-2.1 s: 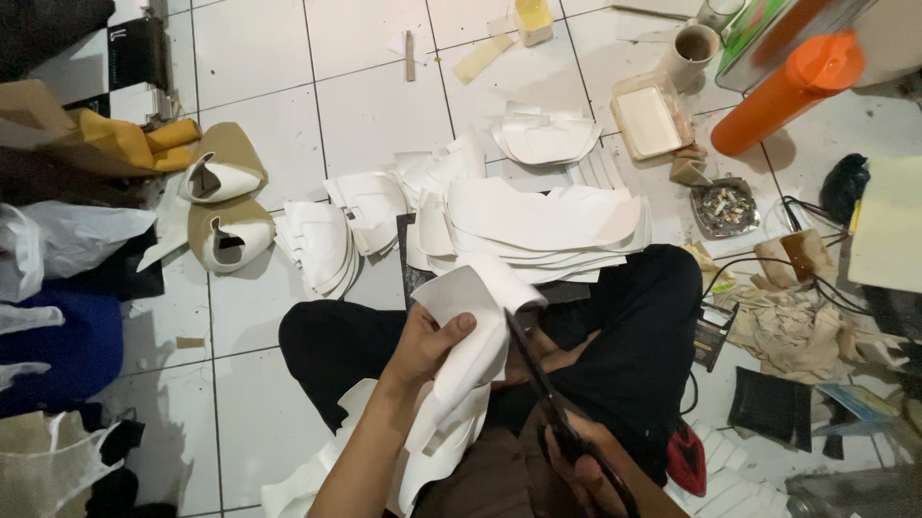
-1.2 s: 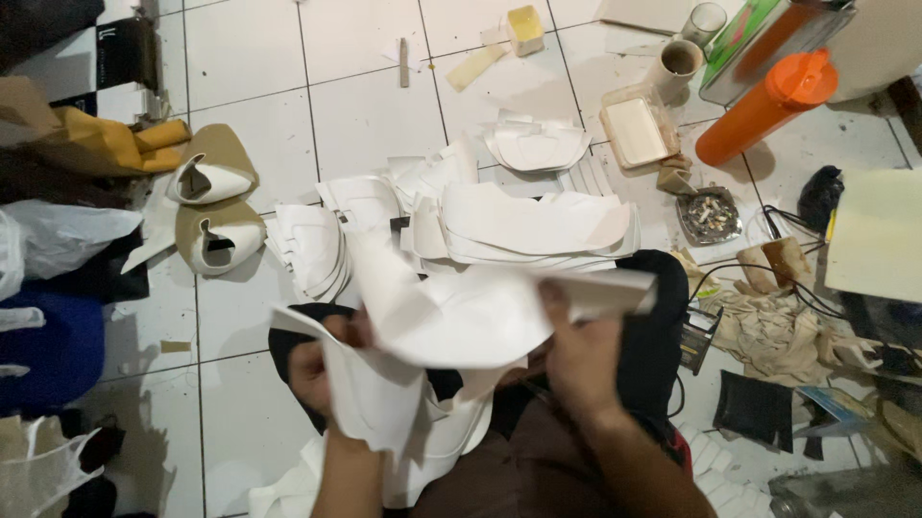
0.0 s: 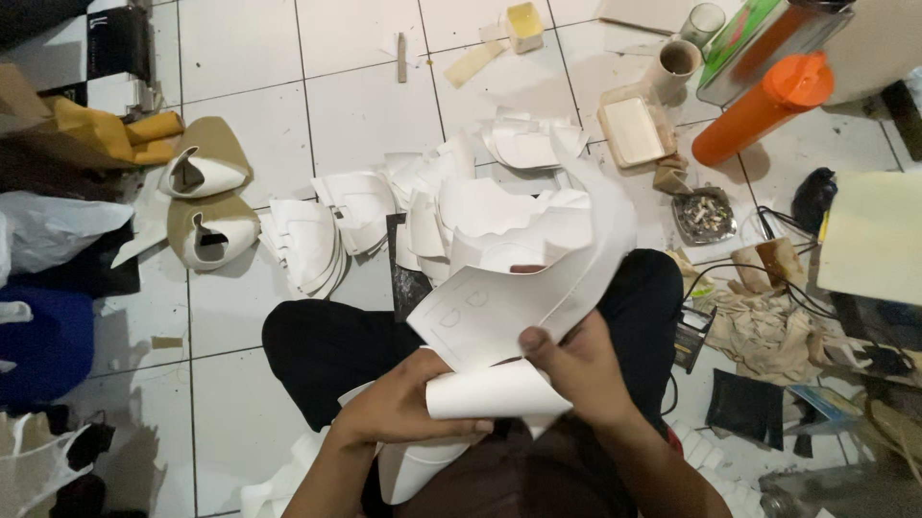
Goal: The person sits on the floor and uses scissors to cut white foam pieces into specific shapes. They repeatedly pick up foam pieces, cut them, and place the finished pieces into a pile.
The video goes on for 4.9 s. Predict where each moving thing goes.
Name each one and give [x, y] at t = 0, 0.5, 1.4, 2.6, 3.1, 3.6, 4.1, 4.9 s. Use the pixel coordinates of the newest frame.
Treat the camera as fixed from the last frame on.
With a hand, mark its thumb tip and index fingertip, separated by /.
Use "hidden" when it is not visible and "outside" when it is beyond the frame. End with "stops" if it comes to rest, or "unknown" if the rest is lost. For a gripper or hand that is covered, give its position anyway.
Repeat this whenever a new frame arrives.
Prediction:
large black scissors: [588, 420] [580, 420] [522, 364] [555, 328] [650, 308] [572, 404] [538, 425] [542, 423]
long white foam sheet: [483, 391] [420, 365] [432, 340] [431, 401] [472, 389] [433, 392] [412, 412] [409, 417]
shaped white foam piece: hidden hidden hidden [536, 286] [517, 287] [455, 252] stops
shaped white foam piece: hidden hidden hidden hidden hidden hidden [459, 324] [435, 320]
left hand: [486, 440]/[496, 387] [424, 324]/[440, 296] [427, 271]/[448, 262] [502, 300]/[505, 287] [469, 398]/[464, 338] [391, 380]/[413, 360] [396, 392]/[415, 378] [393, 387]/[407, 388]
right hand: [530, 342]/[526, 294] [605, 469]/[611, 423] [532, 386]/[511, 401] [468, 399]/[488, 349] [554, 297]/[600, 302] [564, 437]/[546, 400] [543, 486]/[563, 470] [559, 474]/[561, 467]

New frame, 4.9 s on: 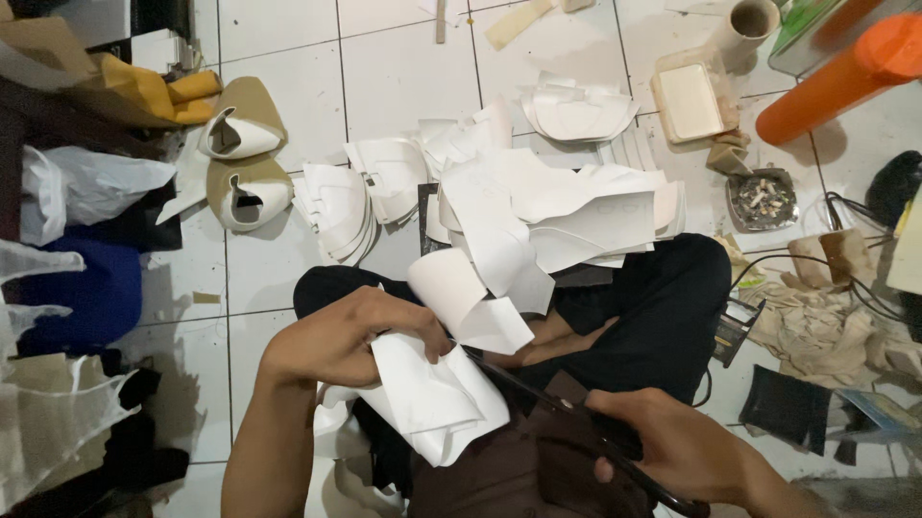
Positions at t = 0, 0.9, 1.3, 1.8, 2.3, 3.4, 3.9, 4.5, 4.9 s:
large black scissors: [576, 417] [615, 411] [585, 410] [585, 410] [585, 410] [585, 410] [585, 410] [585, 410] [600, 417]
long white foam sheet: [436, 396] [404, 425] [392, 404] [352, 419] [364, 424] [379, 324] [461, 263] [461, 271] [477, 276]
shaped white foam piece: [468, 299] [499, 309] [499, 309] [550, 337] [486, 198] [515, 202] [544, 203] stops
left hand: [421, 364]/[435, 367] [406, 392]/[413, 384] [387, 378]/[398, 370] [301, 393]/[324, 388] [326, 394]/[343, 383] [350, 284]/[348, 275] [432, 239]/[426, 217] [472, 289]/[451, 260] [468, 303]/[464, 261]
right hand: [586, 466]/[588, 458] [606, 461]/[602, 437] [592, 429]/[618, 403] [569, 337]/[583, 320] [441, 237]/[491, 186] [573, 272]/[531, 209] [502, 328]/[507, 285] [530, 294]/[553, 245] [639, 465]/[639, 421]

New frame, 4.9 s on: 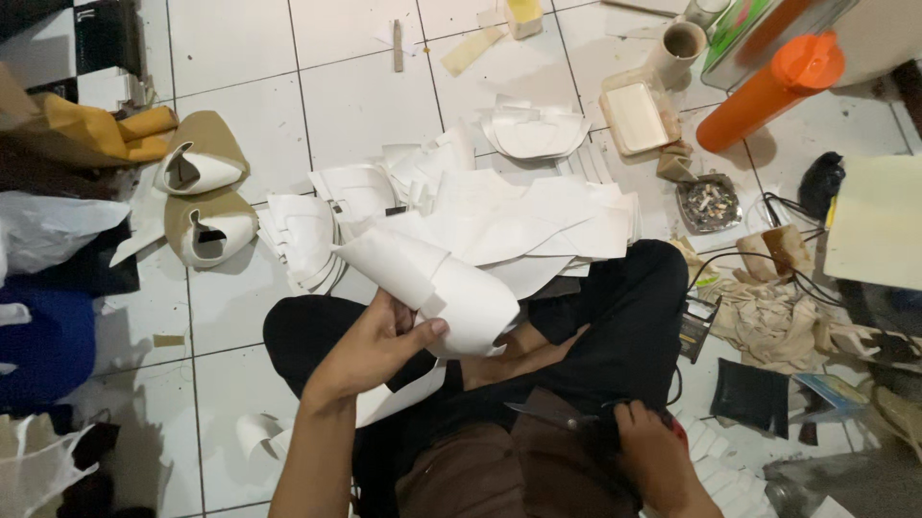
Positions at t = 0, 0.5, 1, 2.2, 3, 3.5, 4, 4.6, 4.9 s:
large black scissors: [579, 423] [565, 380] [557, 372] [571, 405] stops
long white foam sheet: [447, 295] [453, 346] [464, 372] [425, 389] [444, 411] [450, 431] [507, 336] [487, 402] [477, 363]
shaped white foam piece: hidden hidden [470, 287] [508, 331] [430, 303] [519, 223] [516, 231] stops
left hand: [439, 322]/[432, 281] [444, 332]/[455, 295] [458, 360]/[459, 328] [476, 374]/[479, 352] [373, 319]/[406, 307] [417, 353]/[442, 372] [432, 334]/[408, 290] [515, 377]/[526, 359] [448, 327]/[464, 334]
right hand: [621, 467]/[617, 423] [574, 457]/[586, 386] [580, 443]/[602, 395] [548, 345]/[565, 320] [576, 339]/[505, 332] [534, 261]/[530, 257] [514, 355]/[525, 326] [548, 320]/[544, 269] [586, 370]/[584, 360]

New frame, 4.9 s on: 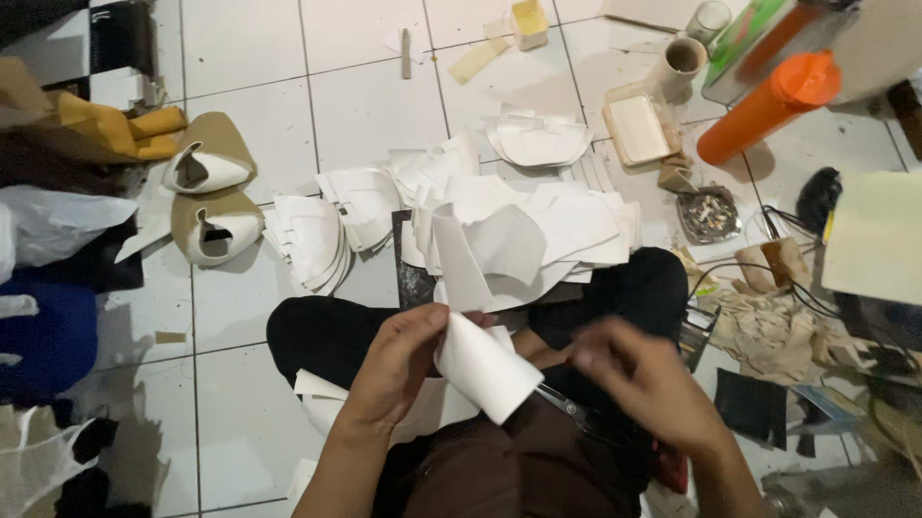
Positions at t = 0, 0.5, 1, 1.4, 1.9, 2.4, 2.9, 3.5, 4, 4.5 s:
large black scissors: [572, 410] [613, 414] [553, 434] [551, 431] [587, 425] [619, 423] [619, 423] [619, 423] [619, 423] [615, 432]
long white foam sheet: [483, 363] [435, 382] [440, 427] [439, 424] [438, 387] [480, 416] [432, 375] [490, 322] [496, 393] [480, 386]
shaped white foam piece: hidden hidden [503, 330] [508, 345] [517, 388] [515, 287] [575, 221] [538, 213] stops
left hand: [455, 326]/[471, 334] [455, 345]/[473, 346] [454, 406]/[438, 393] [457, 413]/[478, 343] [424, 364]/[448, 340] [405, 325]/[406, 307] [394, 348]/[407, 337] [433, 303]/[435, 273] [459, 427]/[478, 403] [467, 375]/[455, 369]
right hand: [589, 373]/[587, 364] [605, 453]/[616, 441] [591, 487]/[567, 482] [565, 477]/[571, 465] [596, 482]/[584, 453] [547, 454]/[534, 388] [545, 267]/[549, 241] [481, 387]/[478, 377] [595, 334]/[540, 322] [620, 459]/[621, 437]

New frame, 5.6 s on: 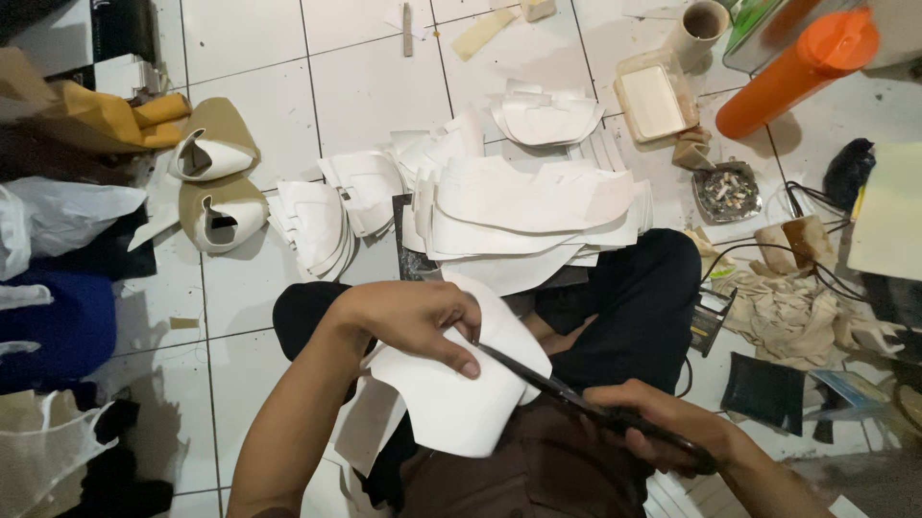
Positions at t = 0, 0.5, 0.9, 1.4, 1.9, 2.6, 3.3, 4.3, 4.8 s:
large black scissors: [591, 407] [608, 418] [593, 402] [588, 390] [588, 390] [605, 406] [620, 420] [567, 409] [612, 434]
long white foam sheet: [454, 396] [442, 384] [442, 379] [439, 440] [447, 360] [505, 367] [454, 320] [462, 352] [479, 371]
shaped white foam piece: [511, 331] [499, 341] [481, 294] [553, 284] [541, 197] stops
left hand: [476, 380]/[473, 358] [471, 370]/[462, 356] [483, 377]/[471, 364] [457, 441]/[463, 403] [388, 333]/[402, 329] [461, 433]/[492, 369] [480, 316]/[459, 313] [470, 393]/[454, 323] [485, 360]/[481, 363]
right hand: [621, 446]/[602, 450] [610, 450]/[601, 442] [599, 450]/[618, 426] [562, 297]/[561, 282] [503, 385]/[470, 357] [586, 273]/[547, 280] [606, 454]/[595, 416] [603, 467]/[603, 459] [595, 471]/[603, 444]

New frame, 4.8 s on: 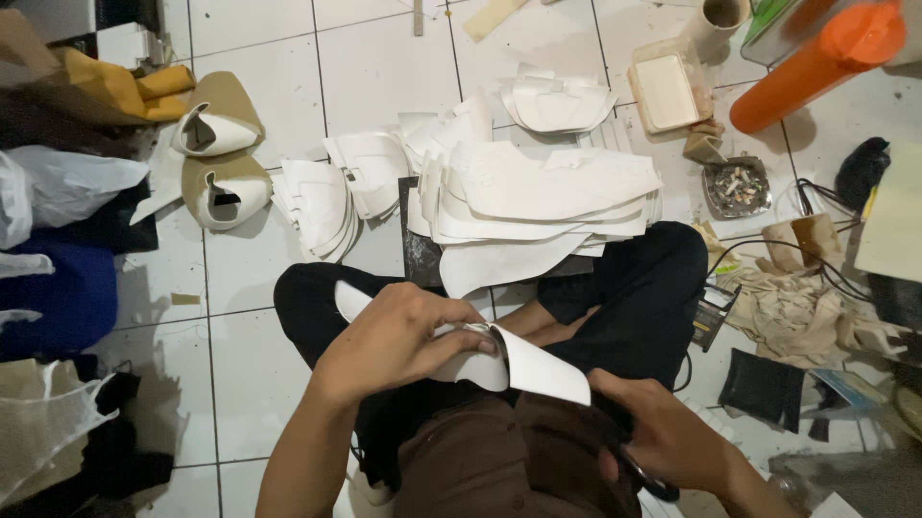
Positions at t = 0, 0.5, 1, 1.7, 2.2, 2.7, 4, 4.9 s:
large black scissors: [612, 424] [589, 387] hidden hidden [617, 375] stops
long white foam sheet: [483, 357] [446, 279] [492, 329] [605, 342] [808, 283] [837, 225] [630, 316] [630, 312]
bundle of white foam sheets: hidden hidden [315, 434] [315, 434] [324, 321] [247, 242] [194, 242] [194, 203]
left hand: [490, 346]/[486, 349] [369, 238]/[406, 232] [493, 298]/[525, 304] [593, 292]/[603, 312] [360, 344]/[311, 346] [262, 321]/[292, 260] [225, 272]/[198, 223] [218, 232]/[188, 219]
right hand: [593, 460]/[603, 434] [599, 430]/[624, 413] [534, 316]/[560, 270] [589, 338]/[606, 300] [814, 286]/[871, 246] [825, 253]/[889, 222] [646, 329]/[660, 329] [642, 321]/[660, 325]

